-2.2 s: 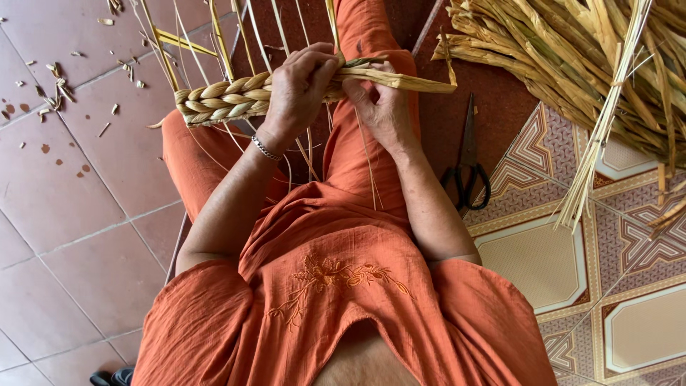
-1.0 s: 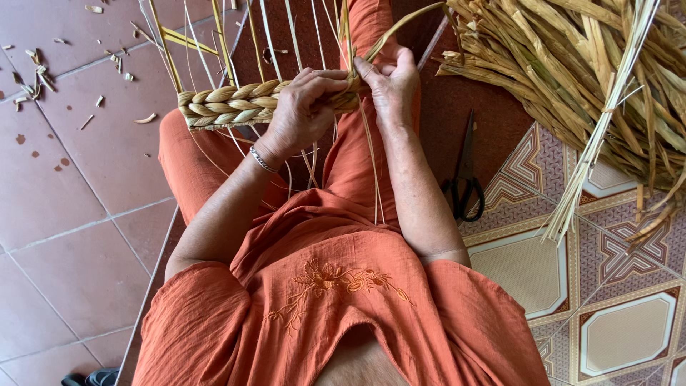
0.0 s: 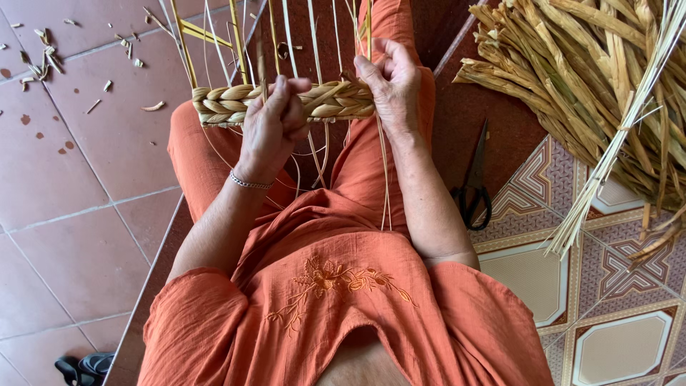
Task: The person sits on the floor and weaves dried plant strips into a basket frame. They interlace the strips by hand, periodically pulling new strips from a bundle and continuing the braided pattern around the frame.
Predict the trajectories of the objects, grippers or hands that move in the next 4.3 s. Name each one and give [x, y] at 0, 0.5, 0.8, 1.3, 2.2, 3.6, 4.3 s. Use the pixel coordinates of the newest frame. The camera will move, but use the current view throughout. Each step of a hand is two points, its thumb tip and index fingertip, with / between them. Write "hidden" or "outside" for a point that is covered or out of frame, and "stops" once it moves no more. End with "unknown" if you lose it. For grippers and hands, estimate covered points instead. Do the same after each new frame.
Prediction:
partly woven basket frame: [289, 102] [307, 96] [292, 96] [292, 96] [285, 91] [279, 94] [276, 96]
dried plant strip: [300, 94] [270, 94] [270, 83] [270, 83] [270, 83] [242, 71] [236, 75]
dried plant strip: hidden hidden [524, 94] [499, 141] [306, 175] [506, 87] [191, 47]
left hand: [278, 79]/[305, 83] [194, 95]/[203, 90] [117, 119]/[95, 103] [329, 131]/[326, 100] [303, 96]/[309, 91] [348, 78]/[341, 70] [355, 70]/[352, 58]
right hand: [359, 57]/[371, 41] [404, 54]/[406, 43] [485, 88]/[493, 82] [402, 102]/[405, 103] [388, 48]/[383, 45] [627, 107]/[633, 108] [356, 34]/[350, 22]

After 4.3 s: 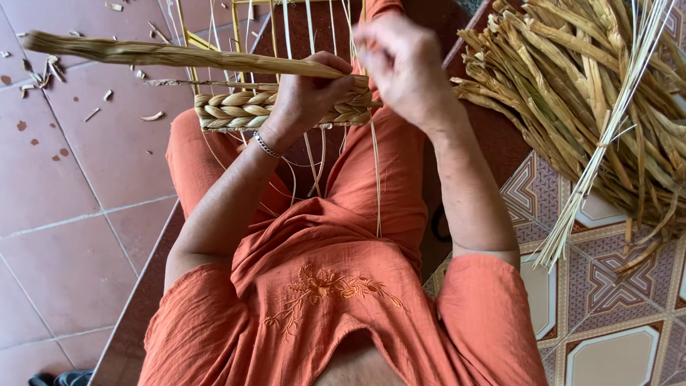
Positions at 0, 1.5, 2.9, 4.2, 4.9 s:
partly woven basket frame: [273, 105] [290, 111] [289, 108] [297, 112] [299, 113]
dried plant strip: [236, 85] [329, 140] [277, 56] [294, 97] [294, 103]
dried plant strip: [193, 57] [212, 138] [219, 146] [235, 68] [233, 61]
left hand: [350, 82]/[348, 72] [314, 105]/[298, 78] [278, 69]/[295, 79] [271, 72]/[274, 78] [265, 85]/[293, 93]
right hand: [353, 49]/[347, 38] [342, 72]/[343, 70] [338, 71]/[332, 65] [314, 90]/[316, 86] [314, 76]/[318, 77]

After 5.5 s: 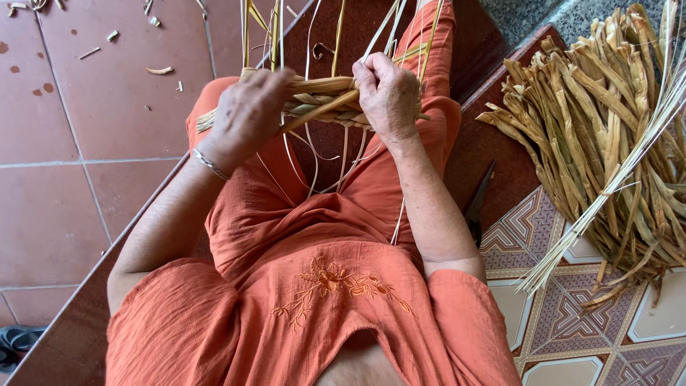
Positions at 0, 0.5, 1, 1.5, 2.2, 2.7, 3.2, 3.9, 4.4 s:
partly woven basket frame: [326, 103] [326, 100] [332, 111] [333, 104] [347, 106] [344, 111] [340, 106] [341, 103] [341, 92]
dried plant strip: [316, 113] [327, 74] [339, 33] [317, 36] [278, 82] [278, 103] [268, 91] [265, 100] [248, 94]
dried plant strip: [289, 88] [293, 81] [260, 89] [295, 118] stops
dried plant strip: hidden hidden hidden hidden hidden hidden hidden [540, 184] [465, 205]
left hand: [293, 99]/[290, 76] [288, 88]/[278, 86] [339, 59]/[330, 57] [318, 55]/[323, 52] [291, 75]/[304, 81] [293, 97]/[308, 100] [260, 76]/[261, 62] [252, 91]/[245, 85] [351, 150]/[347, 119]
right hand: [355, 62]/[360, 71] [340, 82]/[339, 68] [349, 64]/[352, 54] [364, 65]/[361, 47] [425, 66]/[410, 88] [420, 70]/[414, 84] [461, 101]/[457, 97] [512, 128]/[520, 127] [370, 142]/[378, 144]

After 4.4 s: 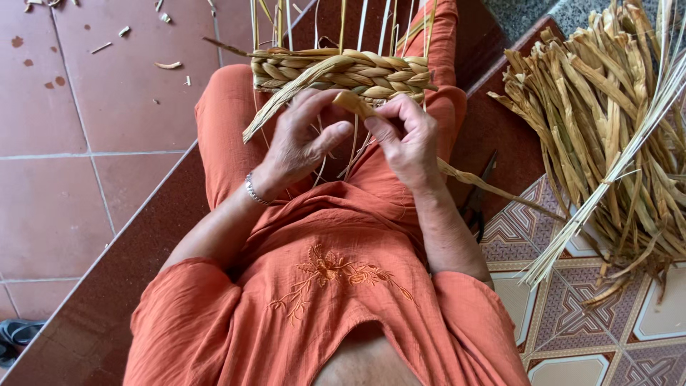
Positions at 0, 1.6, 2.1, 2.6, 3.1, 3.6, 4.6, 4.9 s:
partly woven basket frame: [343, 73] [343, 73] [343, 73] [352, 91] [340, 106] [339, 115] [332, 109] [332, 114]
dried plant strip: [289, 90] [289, 90] [289, 90] [289, 90] [296, 113] [286, 123] hidden hidden
dried plant strip: [461, 175] [263, 143] [169, 175] [64, 173] [214, 206] [158, 152] [233, 136] [235, 136]
right hand: [367, 117]/[374, 120] [318, 186]/[333, 193] [354, 165]/[354, 160] [409, 91]/[433, 62] [405, 95]/[425, 64] [364, 109]/[364, 82] [327, 90]/[322, 82] [327, 96]/[321, 93]

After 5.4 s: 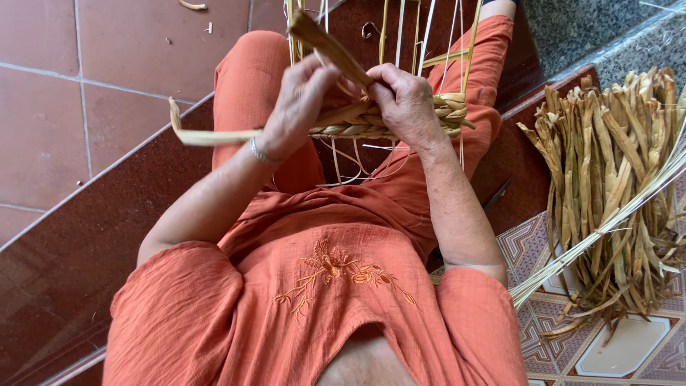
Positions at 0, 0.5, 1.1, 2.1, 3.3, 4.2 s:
dried plant strip: [257, 135] [279, 163] [286, 153] [328, 53] [254, 90] [255, 97]
left hand: [340, 71]/[346, 79] [302, 100]/[294, 87] [293, 117]/[278, 96] [337, 57]/[322, 44] [302, 111]/[288, 101] [287, 101]/[271, 98]
right hand: [370, 82]/[364, 79] [342, 96]/[347, 93] [352, 74]/[361, 59] [346, 102]/[345, 93] [325, 87]/[339, 95] [318, 106]/[315, 94]

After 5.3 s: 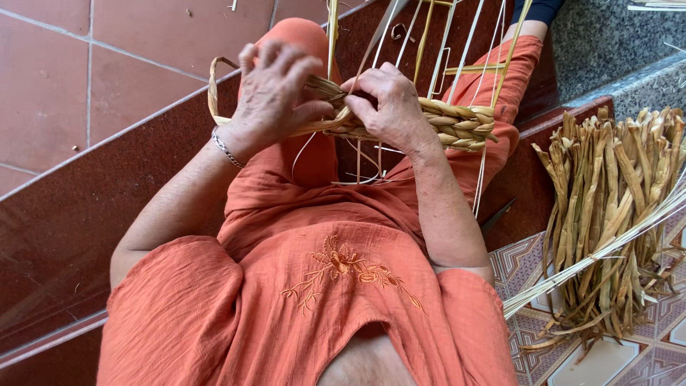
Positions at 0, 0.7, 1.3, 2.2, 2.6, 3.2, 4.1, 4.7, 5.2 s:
partly woven basket frame: [407, 120] [412, 119] [417, 121] [415, 120] [416, 118] [414, 120] [420, 112] [411, 124] [408, 119]
dried plant strip: [289, 125] [289, 116] [360, 40] [321, 50] [306, 46] [310, 62] [271, 70] [248, 46] [326, 27]
left hand: [325, 104]/[315, 71] [313, 126]/[301, 114] [337, 57]/[324, 64] [306, 44]/[317, 39] [299, 49]/[298, 56] [302, 66]/[305, 71] [251, 59]/[257, 59] outside/[187, 8] outside
right hand: [348, 92]/[348, 90] [344, 77]/[341, 66] [362, 71]/[365, 57] [344, 70]/[349, 60] [354, 58]/[370, 17] [379, 21]/outside [347, 61]/[354, 57] [363, 61]/[379, 85] [340, 76]/[358, 51]

